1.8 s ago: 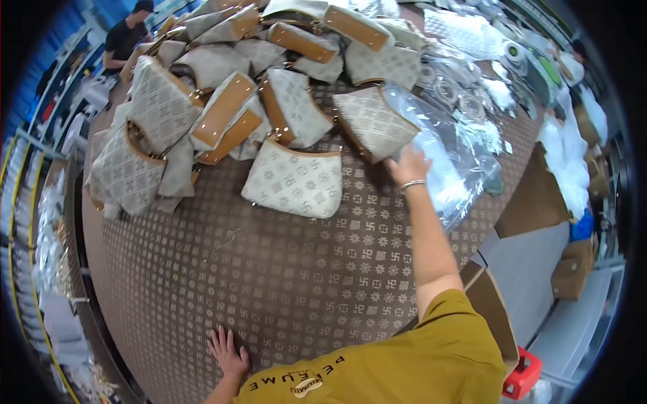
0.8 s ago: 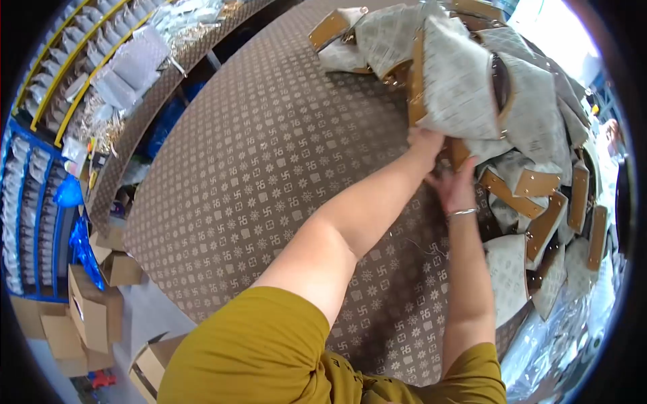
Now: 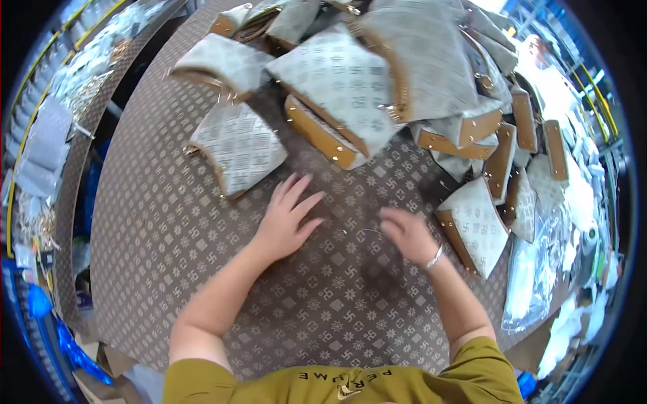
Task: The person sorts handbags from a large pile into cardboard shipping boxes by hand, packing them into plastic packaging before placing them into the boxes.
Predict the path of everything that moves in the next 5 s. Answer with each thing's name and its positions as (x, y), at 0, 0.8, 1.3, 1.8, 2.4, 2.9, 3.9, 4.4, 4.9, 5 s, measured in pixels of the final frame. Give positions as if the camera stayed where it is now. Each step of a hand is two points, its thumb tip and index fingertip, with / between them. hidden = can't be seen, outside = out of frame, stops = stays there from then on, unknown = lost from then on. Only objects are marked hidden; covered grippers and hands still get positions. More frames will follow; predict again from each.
small cream handbag with tan trim: (475, 225) (470, 217) (521, 220) hidden hidden hidden hidden hidden hidden hidden
small cream handbag with tan trim: (238, 146) (263, 127) (251, 136) (251, 136) hidden hidden hidden hidden hidden hidden
empty open cardboard box: (474, 391) (474, 391) hidden hidden outside outside stops
left hand: (318, 219)/(321, 193) (294, 166)/(275, 139) (275, 276)/(264, 254) (263, 291)/(252, 272) (262, 361)/(265, 348) outside unknown
right hand: (387, 223)/(387, 209) (462, 262)/(486, 237) (533, 280)/(542, 266) (346, 333)/(344, 310) outside outside outside outside outside (165, 400)/(171, 399)

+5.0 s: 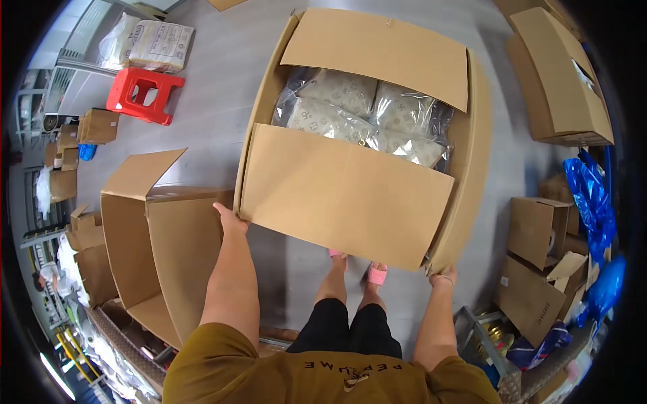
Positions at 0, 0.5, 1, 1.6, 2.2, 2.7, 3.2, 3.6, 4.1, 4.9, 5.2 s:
cardboard box of packed handbags: (359, 141) (349, 134) (358, 138) (356, 132) (360, 125) (398, 138) (378, 130) (365, 129) (377, 122) (373, 137) (373, 137)
left hand: (215, 202)/(236, 202) (196, 219)/(211, 205) (284, 210)/(280, 187) (281, 190)/(244, 158) (314, 189)/(301, 159) (375, 157)/(356, 139) (373, 164)/(353, 164) (331, 200)/(349, 177) (312, 172)/(326, 161) unknown
right hand: (454, 263)/(443, 259) (388, 300)/(417, 274) (394, 225)/(419, 199) (422, 173)/(462, 169) (388, 147)/(395, 121) (526, 195)/(527, 189) (427, 89)/(426, 96) (454, 41)/(449, 42) (443, 73)/(448, 68) (406, 123)/(399, 103) (395, 111)/(392, 94)

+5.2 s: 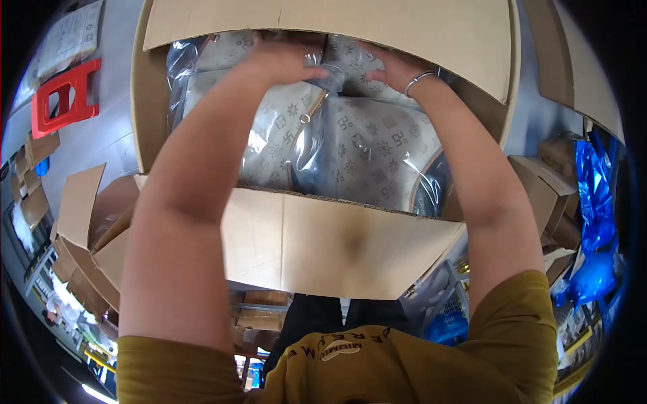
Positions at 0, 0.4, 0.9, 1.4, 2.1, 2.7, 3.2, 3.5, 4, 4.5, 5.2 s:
cardboard box of packed handbags: (329, 136) (329, 136) (329, 141) (330, 168) (314, 154) stops
cream handbag in clear plastic: (271, 131) (271, 131) (271, 131) (271, 131) (233, 167) (234, 139) stops
cream handbag in clear plastic: (379, 151) (379, 151) (379, 151) (379, 151) (379, 151) (375, 206) (374, 206) (368, 204) (330, 244) stops
cream handbag in clear plastic: hidden hidden hidden hidden hidden (417, 144) (417, 144) (383, 142) (411, 177) (386, 185) (373, 186)
left hand: (316, 68)/(316, 41) (302, 37)/(298, 15) (272, 199)/(279, 177) (264, 392)/(273, 358) (249, 246)/(262, 233) (346, 218)/(353, 185) (369, 238)/(388, 190) (365, 243)/(380, 196) (415, 145)/(405, 146) (367, 159)/(368, 157) (391, 150)/(390, 142)
right hand: (369, 67)/(362, 37) (384, 21)/(392, 13) (389, 160)/(394, 100) (383, 167)/(395, 113) (349, 233)/(348, 197) (397, 185)/(413, 161) (407, 152)/(411, 150) (397, 135)/(405, 136) (379, 168)/(379, 160) (391, 136)/(396, 133) (384, 147)/(378, 144)

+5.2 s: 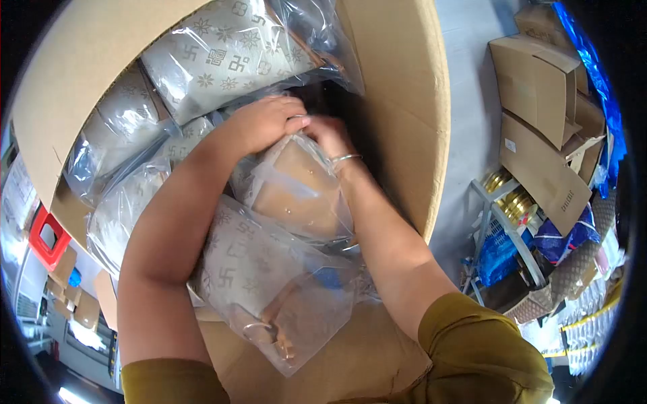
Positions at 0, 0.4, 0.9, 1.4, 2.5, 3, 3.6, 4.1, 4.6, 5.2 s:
cardboard box of packed handbags: (253, 172) (253, 172) (253, 172) (253, 172) (253, 172) (170, 272) (168, 256) (146, 347) (185, 246) (165, 293)
cream handbag in clear plastic: (123, 212) (123, 212) (123, 212) (123, 212) (145, 240) (150, 263) (150, 263) (150, 263) (150, 263) (190, 313)
cream handbag in clear plastic: (273, 278) (273, 278) (273, 278) (279, 199) (282, 185) stops
left hand: (302, 128)/(301, 115) (290, 137)/(289, 133) (241, 134)/(266, 113) (247, 275)/(232, 239) (225, 273)/(202, 240) (161, 394)/(164, 370) outside/(183, 400) outside/(168, 400) (208, 303)/(206, 294) (278, 396)/(286, 396)
right hand: (300, 124)/(296, 122) (302, 104)/(309, 97) (320, 85)/(324, 83) (335, 97)/(326, 88) (291, 202)/(266, 153) outside outside/(215, 24) unknown

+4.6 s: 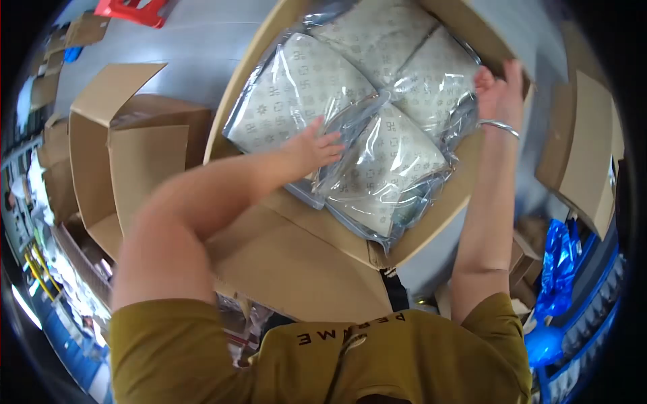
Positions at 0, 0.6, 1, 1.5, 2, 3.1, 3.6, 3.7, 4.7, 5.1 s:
cardboard box of packed handbags: (364, 131) (345, 129) (345, 129) (345, 129) (345, 129) (345, 129) (380, 122) (389, 122) (372, 129) (370, 113)
cream handbag in clear plastic: (295, 101) (339, 153) (429, 192) (435, 199) (447, 211) hidden (311, 115) (309, 116) (303, 124) (303, 124)
cream handbag in clear plastic: hidden (276, 109) (313, 105) hidden hidden hidden hidden hidden hidden hidden
left hand: (323, 163)/(334, 159) (361, 242)/(376, 240) (291, 161)/(298, 128) (325, 145)/(324, 113) (368, 155)/(357, 128) unknown
right hand: (512, 62)/(499, 60) (391, 189)/(395, 164) (463, 223)/(467, 205) (467, 230)/(470, 212) (490, 258)/(492, 231) (407, 151)/(427, 125) (541, 27)/(547, 35) (550, 30)/(560, 39) (542, 39)/(563, 34) (504, 35)/(512, 27)

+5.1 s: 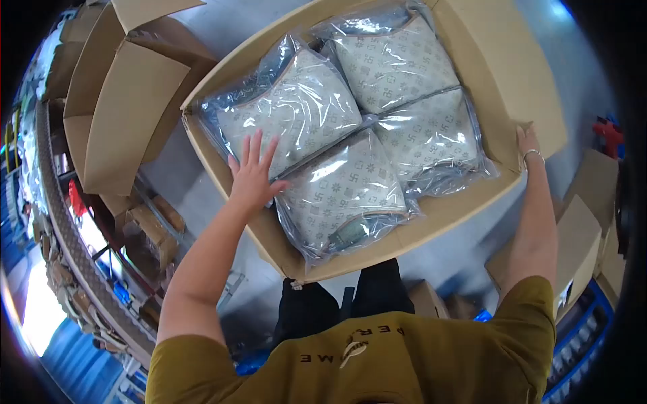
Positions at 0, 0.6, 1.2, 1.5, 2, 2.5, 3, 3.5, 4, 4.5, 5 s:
cream handbag in clear plastic: (285, 116) (248, 100) (217, 100) (303, 107) (298, 124) (322, 106) (411, 125) stops
cream handbag in clear plastic: (342, 192) (342, 192) (342, 192) (342, 192) (342, 192) (342, 192) (331, 200) (333, 201) (324, 198) (318, 185) (318, 183)
cream handbag in clear plastic: hidden (304, 125) (304, 125) (304, 125) (304, 125) (304, 125) (304, 125) (299, 141) (316, 79) (309, 83) (306, 49)
left hand: (283, 183)/(278, 139) (193, 116)/(197, 107) (175, 144)/(173, 133) (295, 161)/(304, 145) (282, 159)/(259, 134) (272, 135)/(250, 128) (334, 184)/(321, 162) (346, 226)/(339, 200) (325, 219)/(324, 196) (328, 187)/(318, 169) (326, 186)/(317, 164)
right hand: (518, 126)/(530, 124) (373, 145)/(374, 127) (344, 184)/(344, 159) (349, 176)/(349, 156) (318, 136)/(329, 98) (393, 103)/(399, 102) (330, 143)/(325, 134) (305, 134)/(305, 122) (356, 79)/(355, 68) (361, 61)/(355, 52) (325, 4)/(327, 5)

